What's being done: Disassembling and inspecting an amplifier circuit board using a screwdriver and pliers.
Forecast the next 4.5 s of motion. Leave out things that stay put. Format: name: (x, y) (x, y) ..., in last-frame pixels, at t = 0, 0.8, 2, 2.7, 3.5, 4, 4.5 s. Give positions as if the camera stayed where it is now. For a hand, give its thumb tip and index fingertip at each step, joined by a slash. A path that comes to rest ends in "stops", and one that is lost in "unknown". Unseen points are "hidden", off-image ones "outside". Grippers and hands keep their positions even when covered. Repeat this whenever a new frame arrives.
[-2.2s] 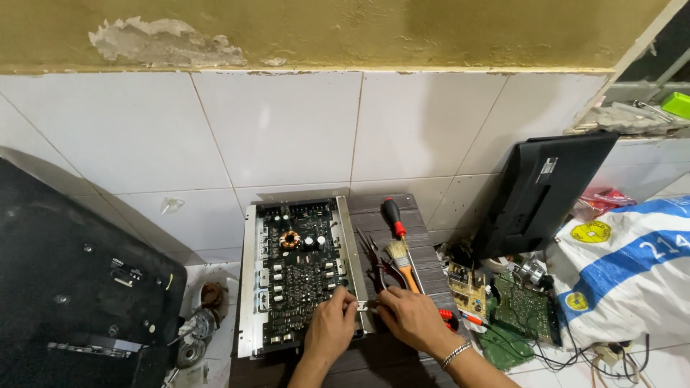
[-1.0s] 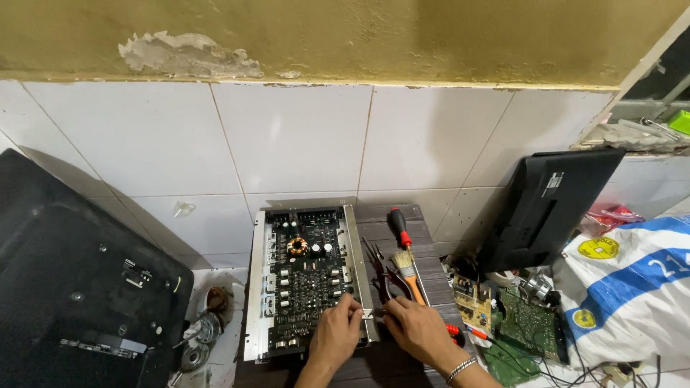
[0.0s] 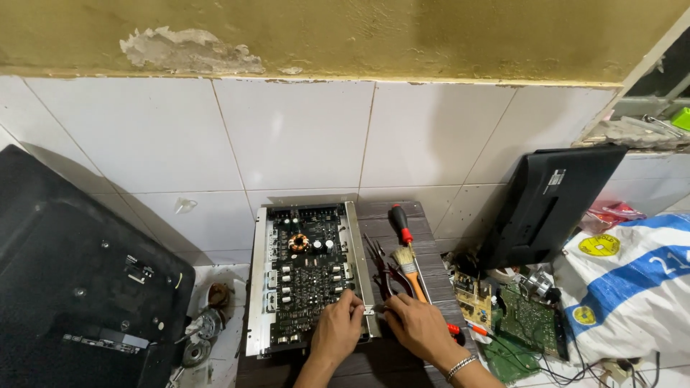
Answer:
red-orange utility knife: (452, 328) (451, 329) (450, 324) (437, 293) (436, 293) (438, 297) (438, 302)

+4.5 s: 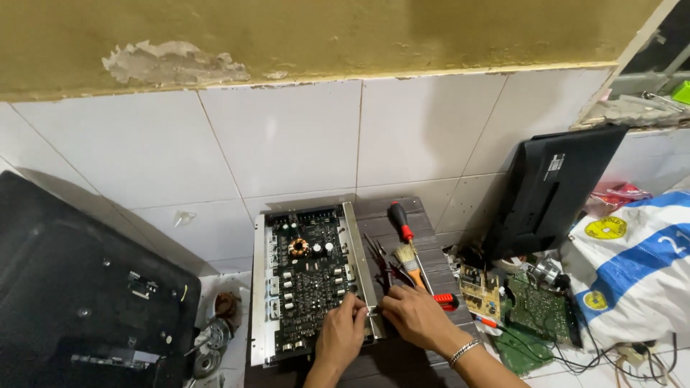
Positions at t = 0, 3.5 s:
red-orange utility knife: (440, 299) outside
small metal transistor clamp: (371, 310) (328, 361)
left hand: (366, 309)/(362, 312) (321, 370)/(322, 366)
right hand: (384, 311)/(386, 311) outside

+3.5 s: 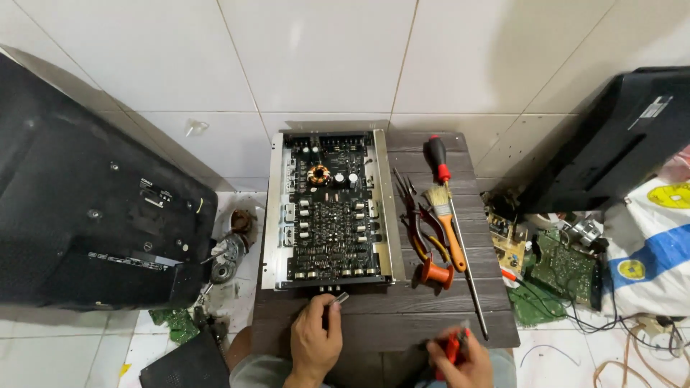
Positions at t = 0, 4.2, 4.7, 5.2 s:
red-orange utility knife: (452, 349) (440, 186) stops
small metal transistor clamp: (341, 297) hidden (400, 287) (387, 292)
right hand: (430, 343)/(439, 340) (449, 243)/(436, 239) (419, 294)/(407, 285) (416, 294)/(408, 287)

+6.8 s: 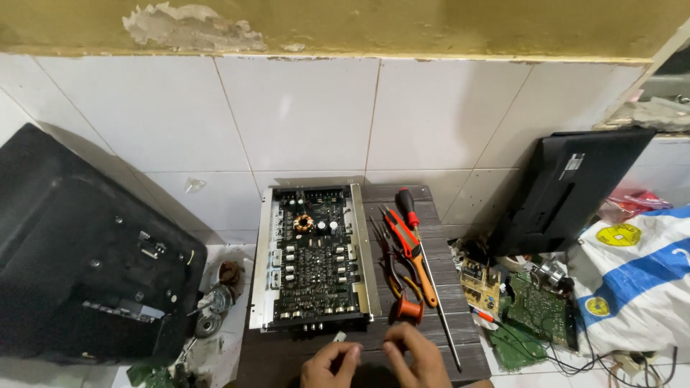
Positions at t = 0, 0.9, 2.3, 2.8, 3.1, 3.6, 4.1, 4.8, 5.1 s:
long screwdriver with red and black handle: (415, 225) (415, 225) (415, 225) (448, 198) (568, 219) (528, 310) (513, 307) (433, 231) (420, 214)
small metal transistor clamp: (340, 337) (350, 346) hidden (328, 325) (341, 292) (351, 277) stops
left hand: (356, 350)/(360, 355) (346, 355)/(346, 348) unknown
right hand: (387, 348)/(386, 349) (375, 354)/(373, 348) (439, 316)/(449, 310) (469, 301)/(459, 297) (503, 263)/(494, 261) (447, 286)/(433, 285) (439, 286)/(424, 287) (393, 246)/(386, 253) (385, 235)/(380, 247)

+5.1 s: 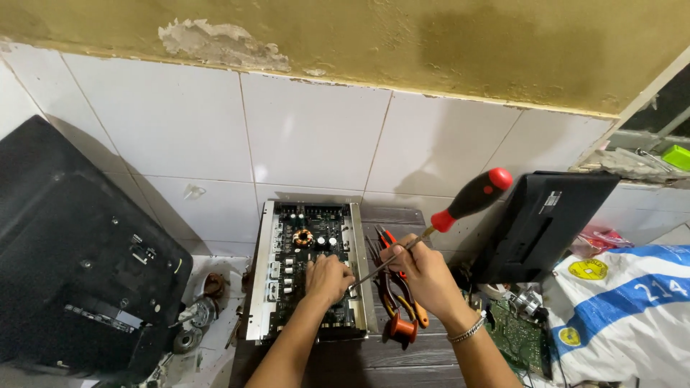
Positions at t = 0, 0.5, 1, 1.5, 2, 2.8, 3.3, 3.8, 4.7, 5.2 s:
long screwdriver with red and black handle: (434, 227) (409, 216) (417, 206) (409, 206) (404, 220) (407, 224) (415, 224) (406, 206) (427, 200) (402, 205)
left hand: (355, 281)/(351, 278) (354, 297)/(354, 280) (354, 298)/(354, 281) (356, 296)/(355, 277) (354, 292)/(355, 277) (358, 291)/(354, 276) (356, 293)/(354, 277) (355, 301)/(355, 283) (356, 298)/(352, 278) (354, 294)/(356, 280)
right hand: (396, 246)/(389, 258) (380, 241)/(386, 258) (389, 240)/(379, 243) (387, 241)/(376, 245) (379, 249)/(384, 252) (383, 253)/(385, 250) (387, 252)/(386, 252) (376, 241)/(383, 243) (386, 237)/(386, 242) (378, 239)/(370, 238)

